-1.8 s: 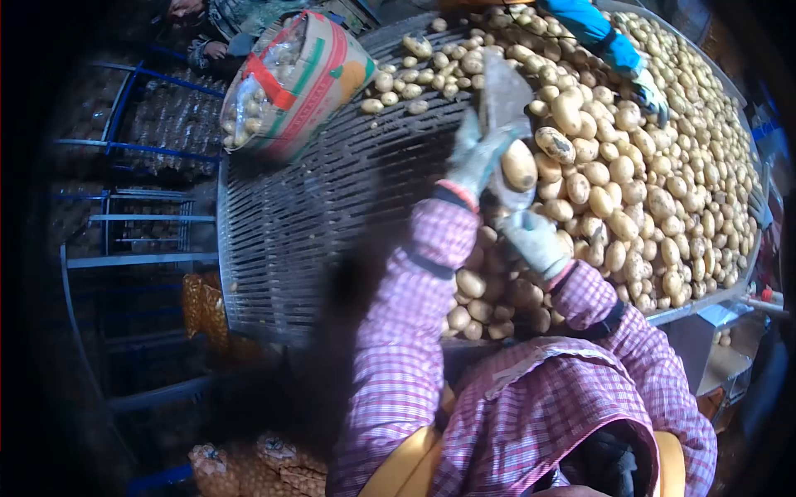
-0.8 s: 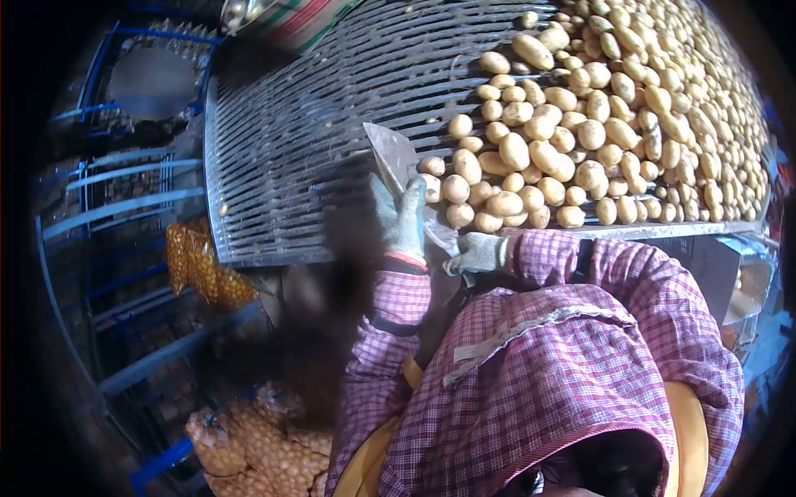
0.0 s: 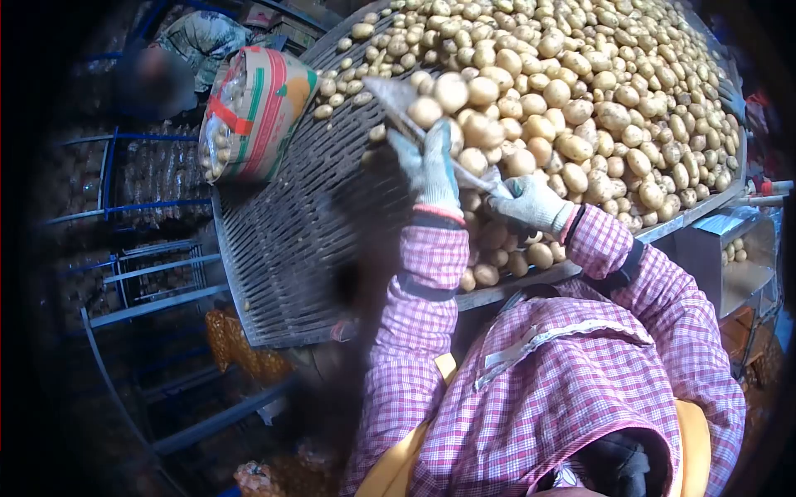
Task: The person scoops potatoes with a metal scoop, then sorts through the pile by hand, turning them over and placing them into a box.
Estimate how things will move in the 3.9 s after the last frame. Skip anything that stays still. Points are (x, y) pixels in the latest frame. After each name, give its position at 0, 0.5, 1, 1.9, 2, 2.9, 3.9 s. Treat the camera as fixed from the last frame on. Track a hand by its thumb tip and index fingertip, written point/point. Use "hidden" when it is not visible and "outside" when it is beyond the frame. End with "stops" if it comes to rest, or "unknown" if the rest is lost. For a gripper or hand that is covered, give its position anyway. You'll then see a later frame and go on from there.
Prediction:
metal scoop: (413, 122) (404, 184) (358, 279) (364, 262) stops
pale potato with dark spots: hidden hidden hidden hidden (664, 109) (737, 292) hidden
left hand: (443, 120)/(398, 106) (374, 201)/(362, 184) (335, 287)/(336, 273) (587, 60)/(572, 38) (589, 63)/(577, 38) (667, 199)/(671, 178) (627, 161)/(621, 144)
right hand: (491, 202)/(498, 211) (463, 250)/(462, 242) (561, 226)/(563, 232) (627, 89)/(616, 86) (670, 88)/(651, 88) (754, 279)/(743, 267) (683, 180)/(671, 176)

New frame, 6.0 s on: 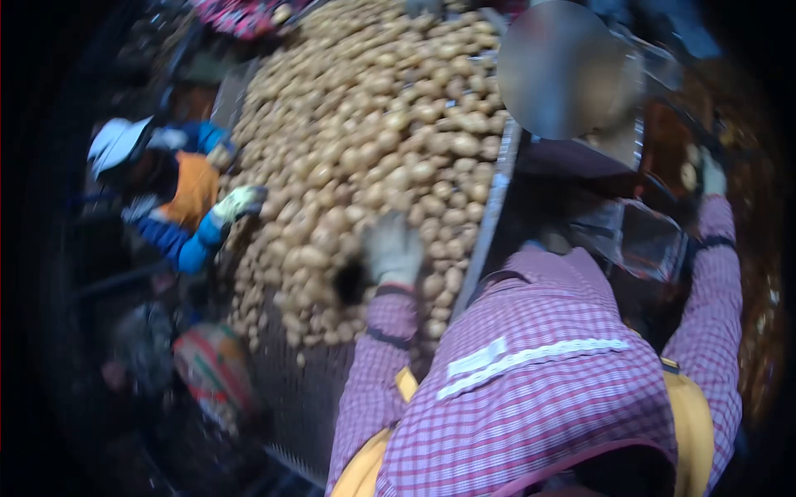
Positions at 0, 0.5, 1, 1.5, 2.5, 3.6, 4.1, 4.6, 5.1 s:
small round potato: hidden hidden (444, 110) (453, 155) hidden hidden hidden hidden hidden
small round potato: hidden hidden hidden hidden hidden (390, 107) (455, 141) hidden hidden
round yellow potato: hidden hidden hidden hidden hidden (358, 107) (434, 126) hidden hidden
left hand: (414, 232)/(400, 217) (444, 214)/(435, 200) (379, 143)/(359, 136) (398, 150)/(394, 138) (334, 236)/(308, 233) (335, 235)/(304, 233) stops
right hand: (695, 152)/(698, 146) (396, 137)/(391, 123) (423, 93)/(420, 103) (419, 121)/(417, 148) (399, 87)/(400, 82) (354, 99)/(361, 113) (426, 100)/(425, 127) (551, 69)/(550, 68) (326, 161)/(317, 148)

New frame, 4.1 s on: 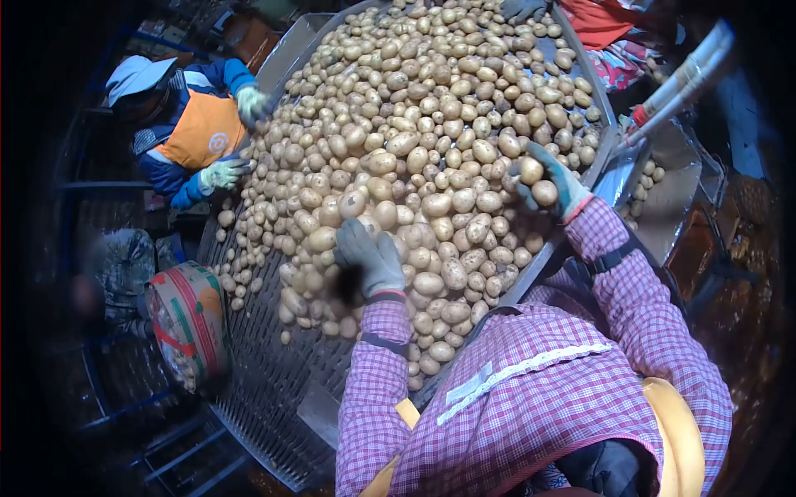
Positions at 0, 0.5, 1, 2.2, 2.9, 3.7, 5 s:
oval brown potato: hidden hidden hidden (537, 187) (614, 260) hidden hidden
oval pale potato: hidden hidden hidden (396, 192) (607, 228) hidden hidden
left hand: (383, 235)/(352, 220) (386, 236)/(354, 222) (383, 234)/(348, 217) (387, 179)/(383, 173) (483, 244)/(471, 220) (366, 256)/(364, 243) (401, 144)/(386, 136)
right hand: (534, 143)/(520, 167) (638, 161)/(635, 157) (395, 151)/(388, 133) (520, 171)/(506, 177) (624, 226)/(604, 226) (494, 187)/(490, 183) (499, 120)/(487, 131)

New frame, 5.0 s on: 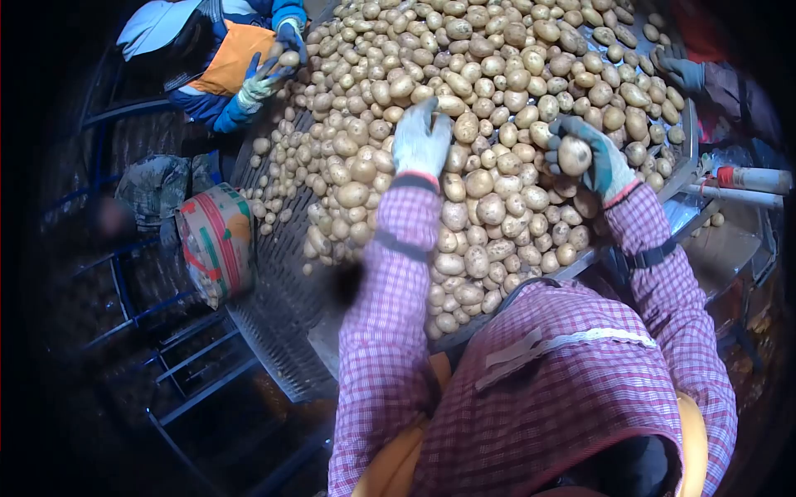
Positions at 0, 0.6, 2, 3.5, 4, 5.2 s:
round blemished potato: (573, 155) (591, 226) (582, 316) hidden hidden hidden
long yellow potato: hidden hidden hidden (397, 254) (415, 297) hidden
left hand: (447, 116)/(432, 101) (452, 119)/(439, 107) (548, 282)/(545, 256) (376, 251)/(397, 228) (400, 290)/(424, 268) (466, 284)/(468, 257)
right hand: (569, 121)/(551, 128) (577, 194)/(562, 192) (586, 290)/(567, 278) (479, 290)/(469, 252) (454, 279)/(446, 280) (582, 221)/(579, 206)

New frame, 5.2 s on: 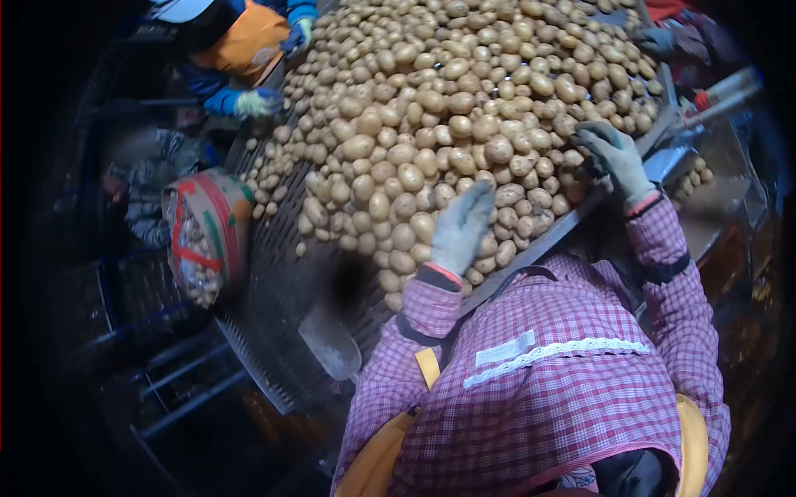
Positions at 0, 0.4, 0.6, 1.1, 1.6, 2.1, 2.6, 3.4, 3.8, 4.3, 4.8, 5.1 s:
oval tan potato: hidden hidden hidden hidden (517, 171) (532, 198) (515, 225) (525, 260) (511, 280) (669, 296) (693, 328) (671, 324)
greenish potato: hidden hidden hidden hidden hidden hidden hidden (327, 199) (473, 235) (686, 267) (712, 308) (688, 304)
left hand: (486, 206)/(483, 186) (380, 189)/(351, 192) (433, 163)/(387, 160) (380, 140)/(351, 135) (423, 159)/(414, 152) (367, 161)/(344, 157) (351, 198)/(344, 194) (340, 205)/(328, 191) (484, 261)/(485, 208) (511, 197)/(507, 162) stops
right hand: (588, 137)/(582, 129) (498, 140)/(491, 141) (496, 139)/(490, 144) (524, 138)/(517, 142) (500, 143)/(493, 165) (519, 217)/(499, 183) (500, 195)/(487, 205) (508, 232)/(498, 229) (489, 259)/(473, 250) (693, 272)/(675, 262) (719, 314)/(708, 301) (699, 306)/(683, 300)

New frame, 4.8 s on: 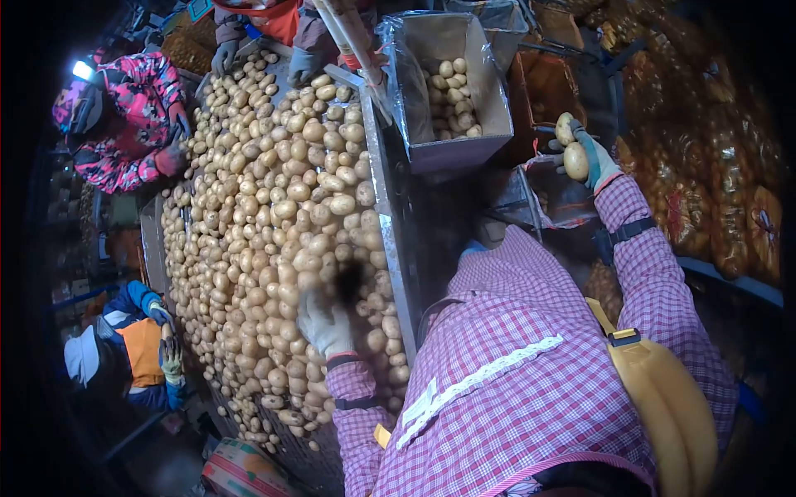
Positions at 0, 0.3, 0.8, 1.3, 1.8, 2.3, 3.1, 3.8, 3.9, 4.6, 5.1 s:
oval tan potato: (576, 162) (558, 189) hidden hidden hidden hidden hidden hidden hidden hidden hidden
greenish potato: (566, 128) (548, 158) (555, 130) (478, 72) (566, 71) hidden hidden hidden hidden hidden hidden
left hand: (334, 304)/(313, 292) (336, 301)/(311, 293) (338, 300)/(312, 290) (334, 305)/(309, 297) (332, 308)/(311, 302) (350, 335)/(331, 328) (338, 363)/(313, 367) (305, 435)/(308, 423) (297, 423)/(295, 414) (304, 385)/(291, 385) (315, 391)/(302, 376)
right hand: (575, 121)/(557, 130) (556, 145)/(541, 163) (548, 91)/(532, 103) (454, 42)/(446, 54) (553, 44)/(556, 43) (350, 244)/(351, 240) (328, 333)/(320, 317) (321, 385)/(316, 374) (320, 382)/(322, 377) (331, 364)/(334, 361) (325, 370)/(311, 357)

